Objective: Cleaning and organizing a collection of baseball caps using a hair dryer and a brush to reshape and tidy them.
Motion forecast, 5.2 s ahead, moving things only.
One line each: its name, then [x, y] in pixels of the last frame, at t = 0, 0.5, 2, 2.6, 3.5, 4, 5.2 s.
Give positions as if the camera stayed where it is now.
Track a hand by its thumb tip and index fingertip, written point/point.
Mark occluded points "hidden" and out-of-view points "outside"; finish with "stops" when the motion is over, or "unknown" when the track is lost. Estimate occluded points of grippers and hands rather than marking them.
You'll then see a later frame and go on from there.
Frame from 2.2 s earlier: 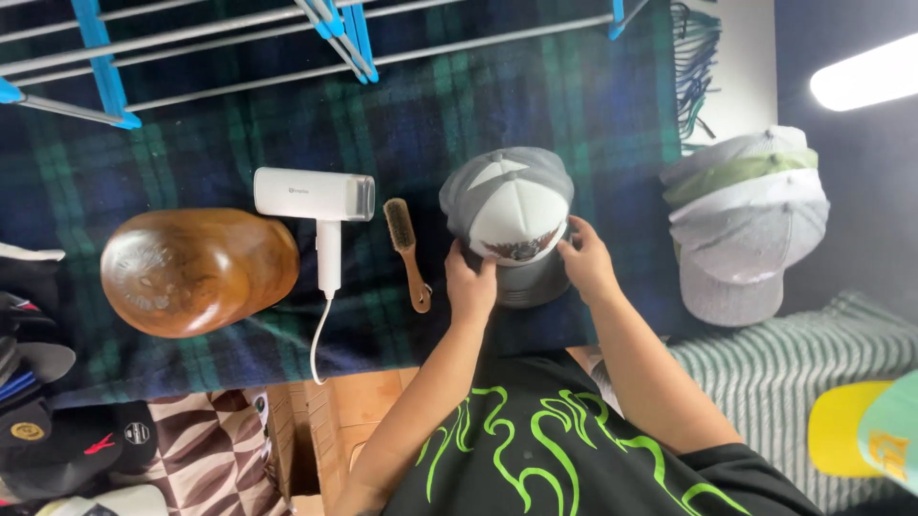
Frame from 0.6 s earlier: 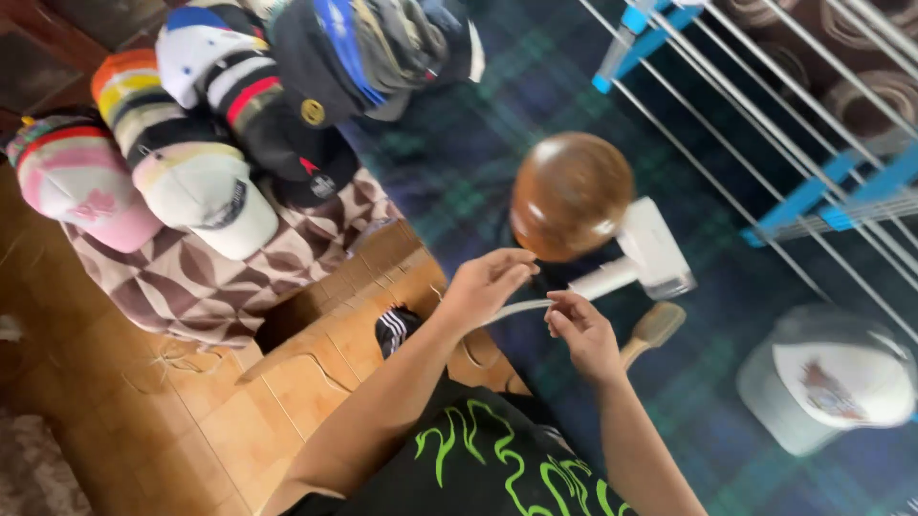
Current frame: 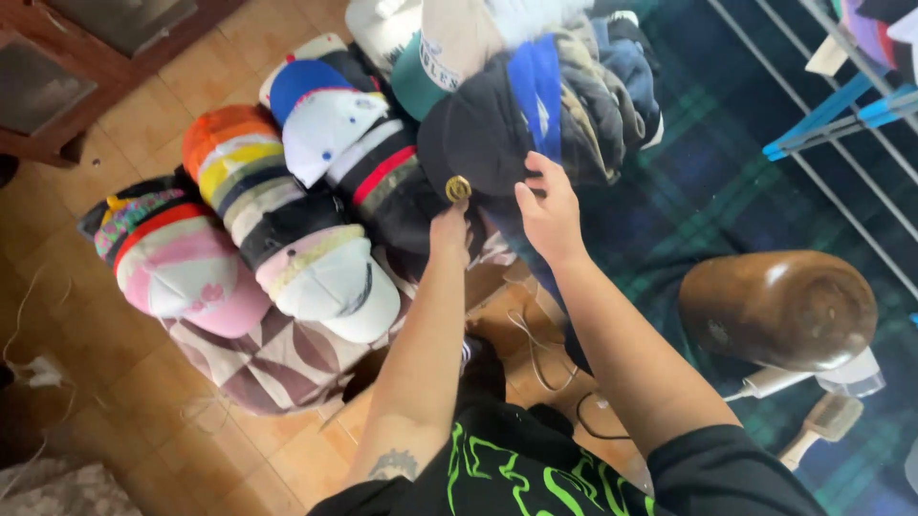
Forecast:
black cap with gold sticker: [473, 140] [466, 119] outside outside outside outside outside
left hand: [465, 197]/[458, 206] [458, 182]/[445, 189] [851, 383]/[833, 354] outside outside/[898, 499] [903, 504]/[878, 475] outside
right hand: [520, 189]/[529, 160] [475, 145]/[502, 128] outside outside outside outside outside

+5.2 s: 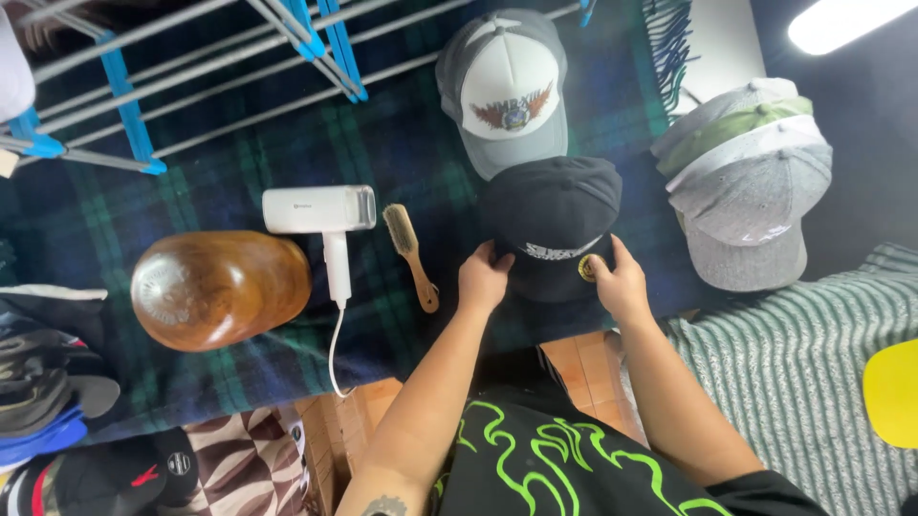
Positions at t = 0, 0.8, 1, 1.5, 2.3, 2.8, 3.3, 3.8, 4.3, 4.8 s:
gray and white trucker cap: [505, 92] [495, 64] [463, 90] [442, 128] [480, 90] stops
black cap with gold sticker: [552, 226] [594, 209] [592, 185] [579, 81] [583, 67] stops
blue and white trucker cap: [37, 441] [37, 441] [37, 441] [37, 441] [37, 441] [37, 441] [22, 410] outside outside [258, 191]
left hand: [513, 256]/[498, 245] [480, 115]/[461, 136] [459, 143]/[439, 157] [425, 172]/[400, 182] [405, 228]/[403, 212] outside [48, 419]/[55, 420] outside outside [151, 333]/[161, 287]
right hand: [591, 259]/[609, 236] [640, 245]/[657, 220] [644, 218]/[661, 193] [629, 114]/[649, 96] [463, 251]/[454, 240] [90, 395]/[75, 387] outside outside outside [275, 299]/[291, 254]

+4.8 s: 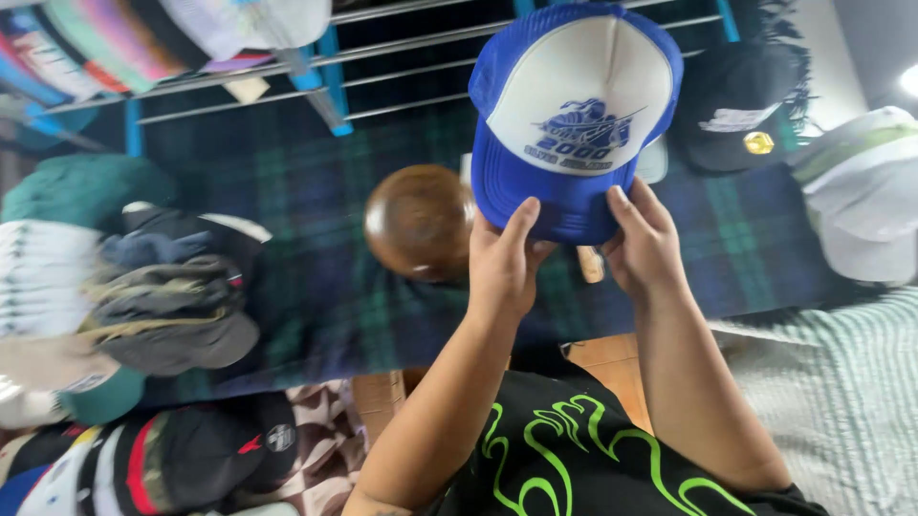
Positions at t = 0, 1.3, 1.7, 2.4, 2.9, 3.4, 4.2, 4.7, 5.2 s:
blue and white trucker cap: [571, 126] [575, 150] [580, 154] [596, 136] stops
blue and white trucker cap: hidden [574, 87] [575, 94] [569, 108] stops
faded dark gray cap: [184, 344] [184, 344] [184, 344] [184, 344] [184, 344] [151, 339] [157, 325] [150, 339] [168, 335]
left hand: [531, 201]/[505, 183] [581, 167]/[547, 168] [583, 171]/[551, 177] [490, 264]/[490, 253] [225, 383]/[221, 367] [116, 379]/[77, 369] [98, 367]/[100, 360] [105, 367]/[71, 347] [114, 354]/[98, 347]
right hand: [617, 187]/[616, 163] [633, 155]/[636, 141] [637, 159]/[638, 143] [545, 246]/[539, 250] [285, 333]/[279, 332] [182, 347]/[203, 313] [155, 341]/[194, 328] [149, 361]/[188, 327] [182, 348]/[216, 321]

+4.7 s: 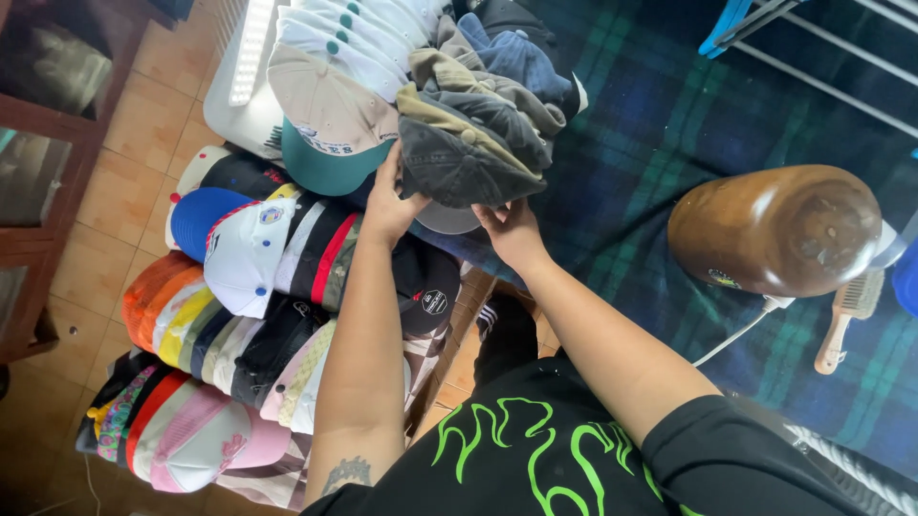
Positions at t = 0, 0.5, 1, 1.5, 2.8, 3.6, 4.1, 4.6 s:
blue and white trucker cap: [908, 280] [908, 280] [908, 280] [908, 280] [776, 368] [782, 233] [793, 229] [814, 265]
faded dark gray cap: [459, 175] [450, 171] [428, 194] stops
left hand: [435, 185]/[402, 135] [424, 167]/[399, 142] [558, 285]/[565, 280] [779, 348]/[790, 347] outside [866, 174]/[869, 151] [794, 137]/[781, 138] [828, 207]/[817, 187]
right hand: [465, 205]/[497, 189] [471, 202]/[496, 190] [655, 315]/[651, 288] outside outside [896, 321]/[891, 308] [894, 314]/[899, 315] [837, 349]/[835, 357]

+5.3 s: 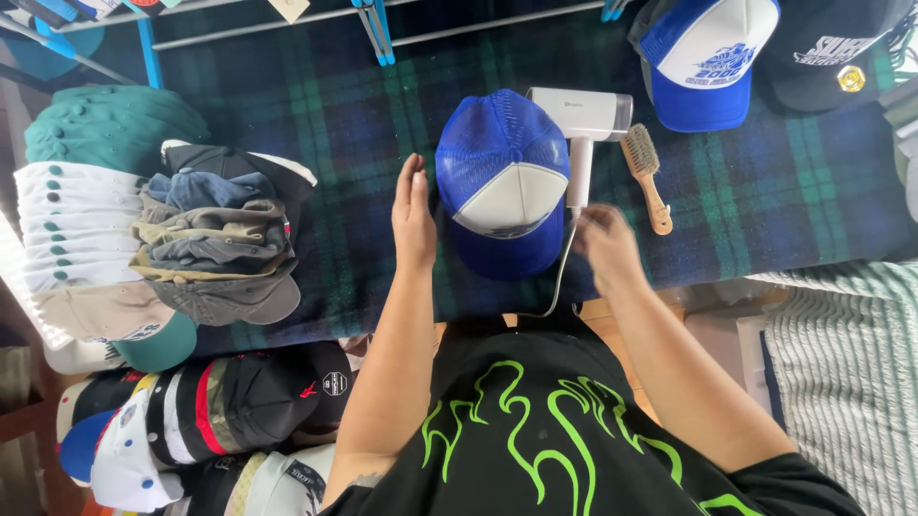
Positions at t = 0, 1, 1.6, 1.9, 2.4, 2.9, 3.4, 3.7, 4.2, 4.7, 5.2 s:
blue and white trucker cap: [502, 183] [504, 180] [517, 177] [517, 179] [521, 185] [503, 189] [494, 181] [495, 183] [507, 181] [500, 174] [494, 189]
wooden brush: [647, 178] [647, 178] [647, 178] [647, 178] [647, 178] [647, 178] [633, 161] [628, 154] [631, 131] [579, 205] [523, 188]
left hand: [419, 177]/[415, 155] [448, 133]/[448, 121] [492, 145]/[470, 118] [489, 140]/[465, 115] [503, 106]/[490, 96] [482, 248]/[464, 250] [533, 249]/[514, 256] [537, 248]/[514, 252] [514, 256]/[499, 255] [505, 257]/[493, 257] [501, 269]/[502, 260]
right hand: [578, 216]/[584, 208] [559, 153]/[559, 129] [542, 137]/[542, 110] [545, 127]/[538, 105] [575, 155]/[559, 138] [552, 229]/[544, 227] [643, 200]/[661, 161] [641, 196]/[655, 149] [645, 175]/[643, 165] [629, 227]/[617, 191] [579, 182]/[538, 194]

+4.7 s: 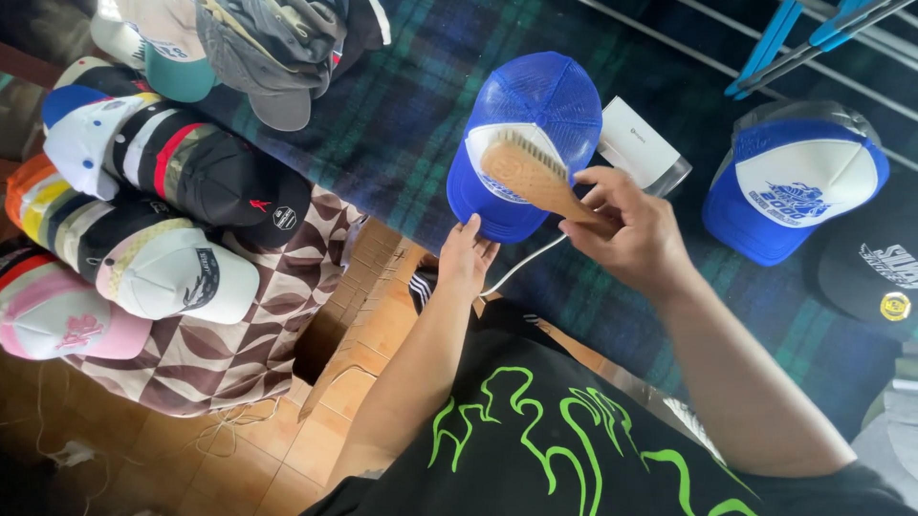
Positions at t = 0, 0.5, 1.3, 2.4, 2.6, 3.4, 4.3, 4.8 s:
blue and white trucker cap: [525, 143] [512, 145] [498, 165] [512, 144] [512, 142] [524, 148] stops
wooden brush: [548, 186] [524, 150] [442, 129] [585, 82] [615, 72] [611, 186] [661, 123] [636, 157]
right hand: [566, 225]/[577, 180] [564, 168]/[523, 149] [448, 124]/[448, 132] unknown

